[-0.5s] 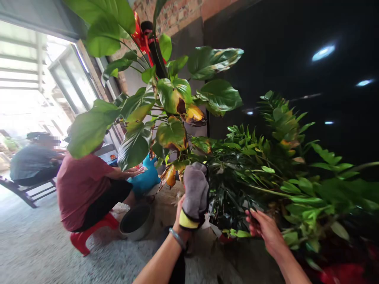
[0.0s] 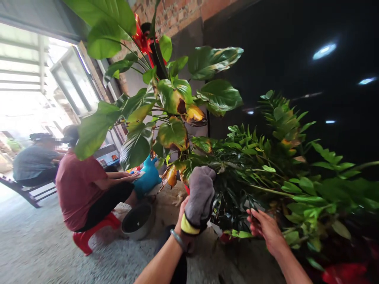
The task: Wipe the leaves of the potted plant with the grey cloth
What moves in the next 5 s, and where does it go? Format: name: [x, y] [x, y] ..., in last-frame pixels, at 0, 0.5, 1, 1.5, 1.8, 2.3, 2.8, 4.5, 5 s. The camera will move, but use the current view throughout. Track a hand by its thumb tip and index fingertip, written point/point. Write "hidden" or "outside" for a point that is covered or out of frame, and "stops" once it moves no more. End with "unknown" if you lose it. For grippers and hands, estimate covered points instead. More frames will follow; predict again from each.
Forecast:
grey and yellow cloth: hidden [239, 232] [240, 241] [226, 233] [220, 191] [223, 189] [224, 192] [212, 206] [204, 198]

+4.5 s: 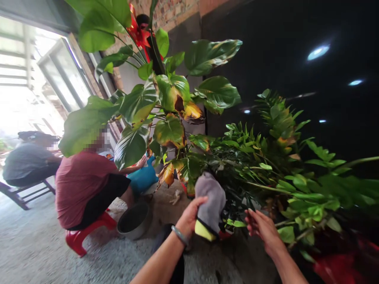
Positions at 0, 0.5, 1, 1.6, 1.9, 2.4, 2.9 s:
grey and yellow cloth: [210, 204] [202, 196] [211, 199] [224, 208] [221, 215] [219, 225] [221, 223]
left hand: [209, 201]/[210, 202] [198, 197]/[199, 198] [203, 202]/[212, 198] [221, 213]/[227, 203] [210, 220]/[219, 209] [209, 231]/[217, 219] [212, 240]/[214, 217]

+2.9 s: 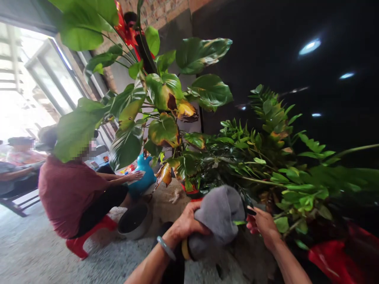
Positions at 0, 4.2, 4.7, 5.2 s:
grey and yellow cloth: [217, 219] [195, 216] [195, 218] [209, 223]
left hand: [209, 235]/[210, 213] [186, 217]/[195, 213] [189, 215]/[200, 215] [199, 224]/[209, 215]

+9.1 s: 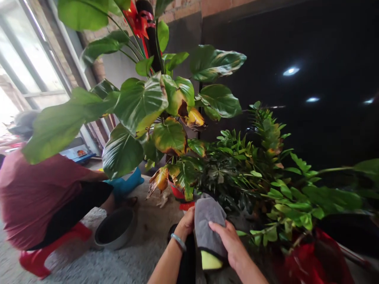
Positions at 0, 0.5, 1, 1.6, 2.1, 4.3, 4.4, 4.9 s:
grey and yellow cloth: [210, 230] [213, 239] [218, 240] [237, 242] [227, 246] [232, 222] [237, 210] [243, 206]
right hand: [210, 218]/[211, 216] [215, 227]/[217, 224] [223, 237]/[223, 234] [241, 231]/[237, 231] [232, 238]/[228, 238] [235, 220]/[234, 216] [238, 212]/[237, 211] [241, 211]/[242, 210]

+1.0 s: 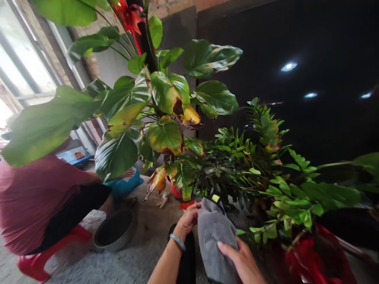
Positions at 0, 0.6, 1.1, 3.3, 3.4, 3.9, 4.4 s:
grey and yellow cloth: [217, 240] [237, 241] [226, 246] [231, 222] [236, 209] [242, 205] [229, 215]
right hand: [222, 237]/[222, 233] [240, 230]/[237, 230] [232, 238]/[228, 238] [235, 220]/[234, 215] [237, 211]/[236, 210] [240, 210]/[241, 208] unknown

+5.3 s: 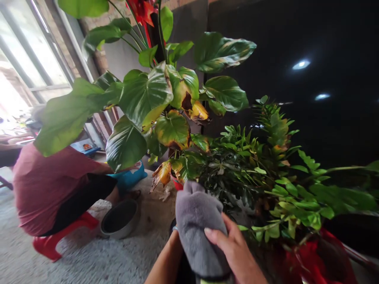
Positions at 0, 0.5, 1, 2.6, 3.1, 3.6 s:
grey and yellow cloth: [201, 230] [213, 213] [231, 215] [208, 235] [216, 235] hidden
right hand: [207, 226]/[208, 214] [217, 211]/[218, 203] [232, 214]/[232, 205] [215, 235]/[216, 221] [221, 229]/[223, 221] unknown

